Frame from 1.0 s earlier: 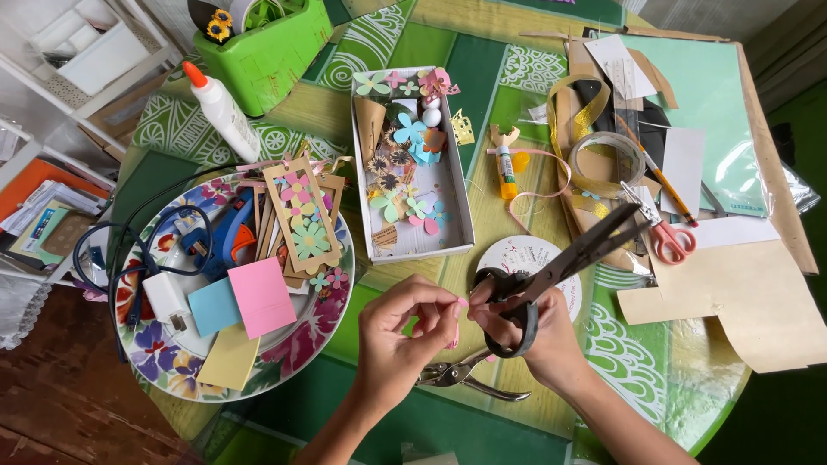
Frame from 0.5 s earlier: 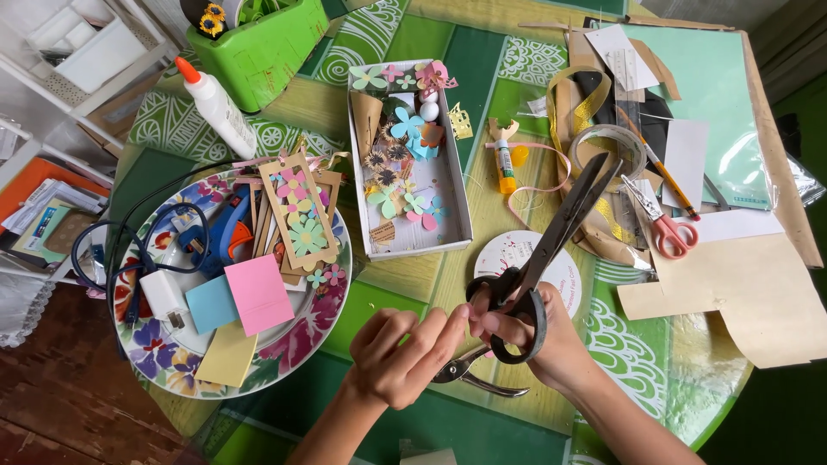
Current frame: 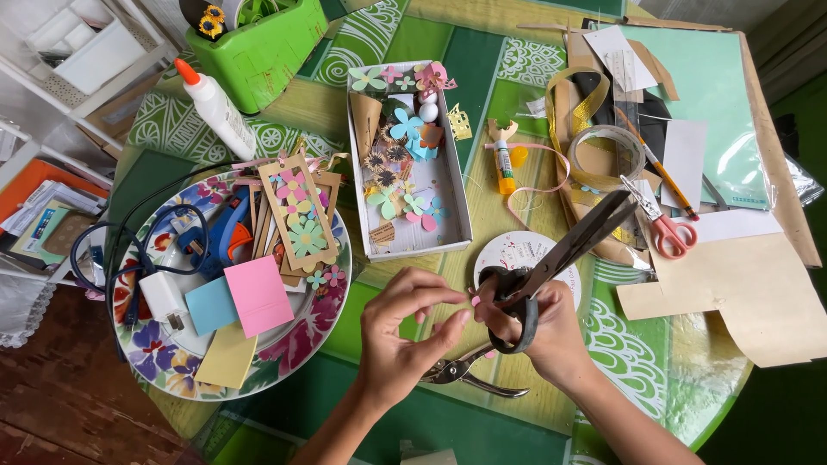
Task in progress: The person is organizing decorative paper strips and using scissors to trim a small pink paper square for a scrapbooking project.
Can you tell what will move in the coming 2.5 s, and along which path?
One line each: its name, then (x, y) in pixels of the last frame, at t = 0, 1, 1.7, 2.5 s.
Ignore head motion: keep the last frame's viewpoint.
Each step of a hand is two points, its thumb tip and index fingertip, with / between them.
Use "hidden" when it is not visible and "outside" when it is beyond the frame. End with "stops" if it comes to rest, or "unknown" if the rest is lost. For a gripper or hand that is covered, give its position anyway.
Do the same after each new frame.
large black-handled scissors: (545, 270) (456, 318) (453, 334) (461, 333)
small pink paper piece: (476, 300) (415, 298) stops
left hand: (465, 315)/(467, 304) (410, 304)/(413, 308) (404, 307)/(401, 310) (409, 304)/(403, 310)
right hand: (475, 303)/(499, 334) (440, 368)/(431, 358) (447, 387)/(425, 339) (449, 380)/(436, 345)

